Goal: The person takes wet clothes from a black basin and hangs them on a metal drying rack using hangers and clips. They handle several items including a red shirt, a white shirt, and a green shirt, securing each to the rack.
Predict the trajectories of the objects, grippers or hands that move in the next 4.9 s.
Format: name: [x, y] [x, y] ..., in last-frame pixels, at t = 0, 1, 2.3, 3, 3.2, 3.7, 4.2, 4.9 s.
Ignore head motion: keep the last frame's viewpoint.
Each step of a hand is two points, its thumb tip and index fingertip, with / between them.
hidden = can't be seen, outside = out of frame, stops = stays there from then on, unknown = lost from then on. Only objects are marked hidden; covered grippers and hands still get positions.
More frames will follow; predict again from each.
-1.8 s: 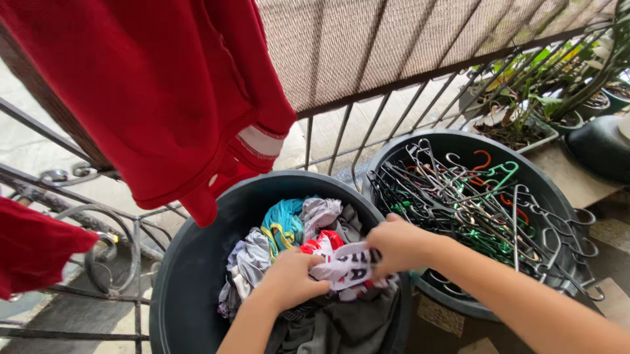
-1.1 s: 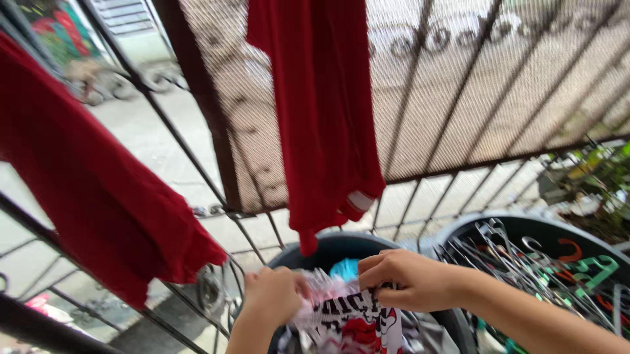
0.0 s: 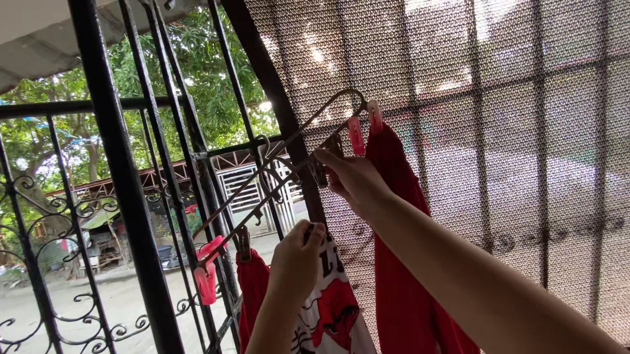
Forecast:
white and red Bulls jersey: [333, 305] [331, 259] [339, 283] stops
left hand: [319, 226]/[318, 244] [305, 197]/[314, 190] outside outside outside outside outside outside
right hand: [321, 155]/[322, 170] [316, 157]/[322, 157] outside outside outside outside outside [218, 288]/[226, 271]

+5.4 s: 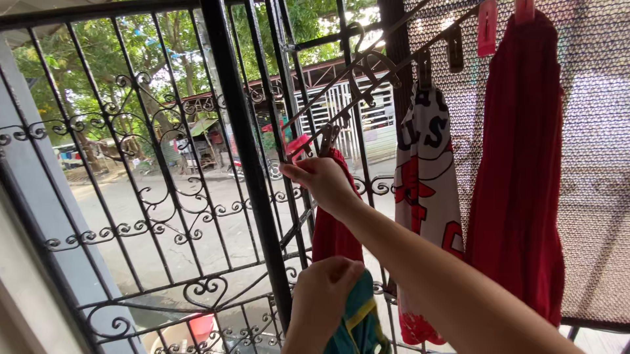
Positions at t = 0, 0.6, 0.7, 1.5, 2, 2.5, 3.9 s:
teal shirt with yellow trim: [358, 317] [376, 279] [378, 281] [373, 283] [360, 268] [358, 268] [315, 219]
pink clothespin: [297, 146] [297, 146] [297, 146] [297, 146] [322, 162] [322, 158] [389, 110]
brown clip hanger: [369, 74] [382, 75] [384, 75] [376, 76] [387, 63] [385, 61] [386, 67]
left hand: [355, 267]/[355, 271] [345, 217]/[356, 215] [342, 218]/[356, 215] [334, 201]/[341, 200] [338, 198]/[342, 198] [336, 203]/[342, 202] [350, 124]/[354, 116]
right hand: [284, 169]/[294, 185] [346, 170]/[341, 181] [347, 170]/[344, 181] [345, 172]/[344, 186] [316, 157]/[322, 141] [308, 153]/[318, 157] [389, 118]/[387, 142]

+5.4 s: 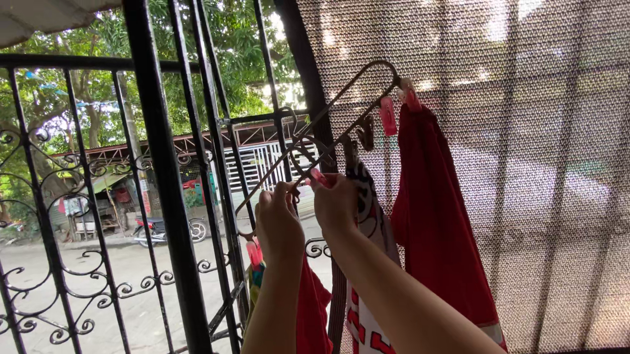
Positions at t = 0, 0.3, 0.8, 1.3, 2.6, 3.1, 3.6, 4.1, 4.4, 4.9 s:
pink clothespin: [318, 177] [320, 177] [321, 177] [320, 178] [302, 194] [302, 194] hidden hidden hidden hidden
left hand: [288, 193]/[291, 188] [289, 193]/[292, 185] [290, 193]/[292, 187] [289, 195]/[290, 186] [288, 216]/[277, 183] [325, 306]/[314, 269] outside outside outside outside
right hand: [311, 178]/[316, 180] [313, 174]/[324, 176] [315, 180]/[324, 177] [312, 178]/[322, 178] [316, 227]/[311, 191] [347, 343]/[333, 303] outside outside outside outside

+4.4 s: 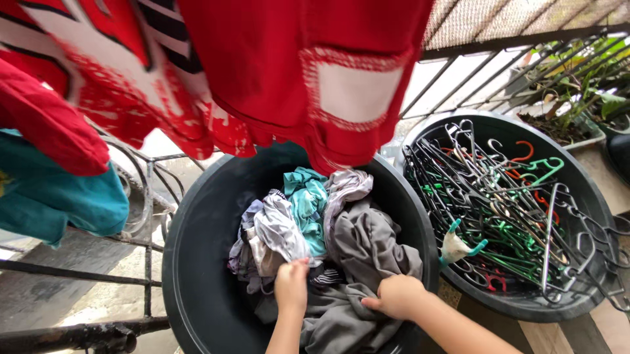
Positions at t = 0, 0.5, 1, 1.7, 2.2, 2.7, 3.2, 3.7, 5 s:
pale pink printed shirt: hidden hidden hidden [341, 210] [341, 210] [328, 205] [366, 254] [331, 309] [322, 298]
dark gray garment: [364, 270] [385, 293] [385, 293] [372, 282] [356, 304] stops
light turquoise garment: [306, 205] [306, 205] [306, 205] [311, 233] [289, 220] [261, 248] stops
pale blue-gray garment: [282, 228] [333, 319] [316, 288] hidden hidden hidden hidden hidden hidden
light mauve garment: [346, 189] [350, 190] [353, 239] [332, 285] [332, 285] [332, 285] hidden hidden hidden
left hand: [303, 263]/[303, 259] [316, 301]/[310, 290] [318, 295]/[312, 272] [307, 272]/[316, 250] [254, 277]/[254, 266] [277, 313]/[271, 290] [322, 253]/[305, 232] [280, 218]/[319, 217] [295, 235]/[301, 213]
right hand: [363, 304]/[392, 309] [360, 209]/[349, 171] [370, 278]/[357, 272] [350, 353]/[341, 352] [354, 242]/[347, 242] [332, 216]/[340, 209] [378, 215]/[385, 194] [329, 290]/[328, 223] [323, 248]/[305, 248]

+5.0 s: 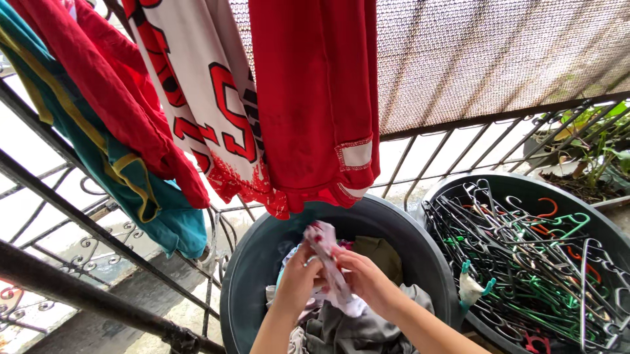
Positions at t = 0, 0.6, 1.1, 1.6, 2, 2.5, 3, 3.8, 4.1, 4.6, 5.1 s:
pale pink printed shirt: [330, 267] [340, 293] [334, 298] [351, 272] [306, 236] outside hidden hidden hidden hidden hidden
left hand: [321, 259]/[326, 244] [317, 259]/[318, 262] [317, 293]/[314, 274] [270, 287]/[290, 282] [284, 231]/[291, 216] [142, 24]/[182, 48] outside outside outside outside outside
right hand: [340, 265]/[328, 267] [339, 260]/[330, 260] [342, 262]/[332, 250] [394, 237]/[374, 213] [318, 258]/[299, 265] [103, 7]/outside outside unknown

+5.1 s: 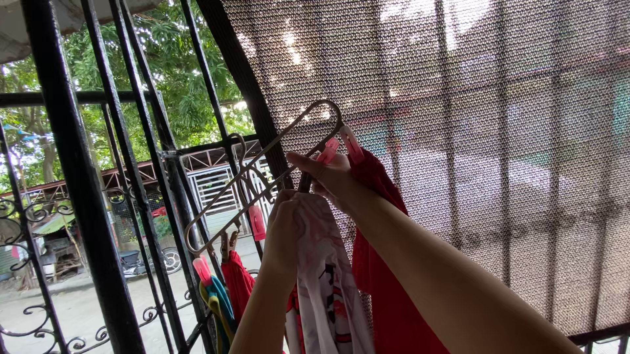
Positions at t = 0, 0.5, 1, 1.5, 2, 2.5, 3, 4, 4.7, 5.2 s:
white and red Bulls jersey: [293, 320] [293, 320] [303, 321] [288, 308] [298, 300] [313, 250] [311, 322] [296, 301] [307, 304] [303, 347]
pale pink printed shirt: [325, 275] [337, 277] [352, 286] [409, 302] [353, 315] [353, 315] [351, 320] outside stops
left hand: [294, 201]/[306, 196] [289, 184]/[292, 184] [294, 235]/[303, 225] [273, 259]/[250, 233] [308, 271]/[264, 223] [311, 243]/[300, 221] [291, 231]/[268, 222] [320, 241]/[312, 236] [332, 239]/[317, 233] [300, 257]/[276, 242]
right hand: [293, 157]/[310, 169] [291, 159]/[305, 172] [314, 208]/[328, 216] [327, 206]/[336, 197] [353, 277]/[332, 232] [404, 293]/[380, 269] [319, 232]/[322, 217] [393, 254]/[399, 184] [354, 290]/[354, 207] [315, 286]/[307, 237]

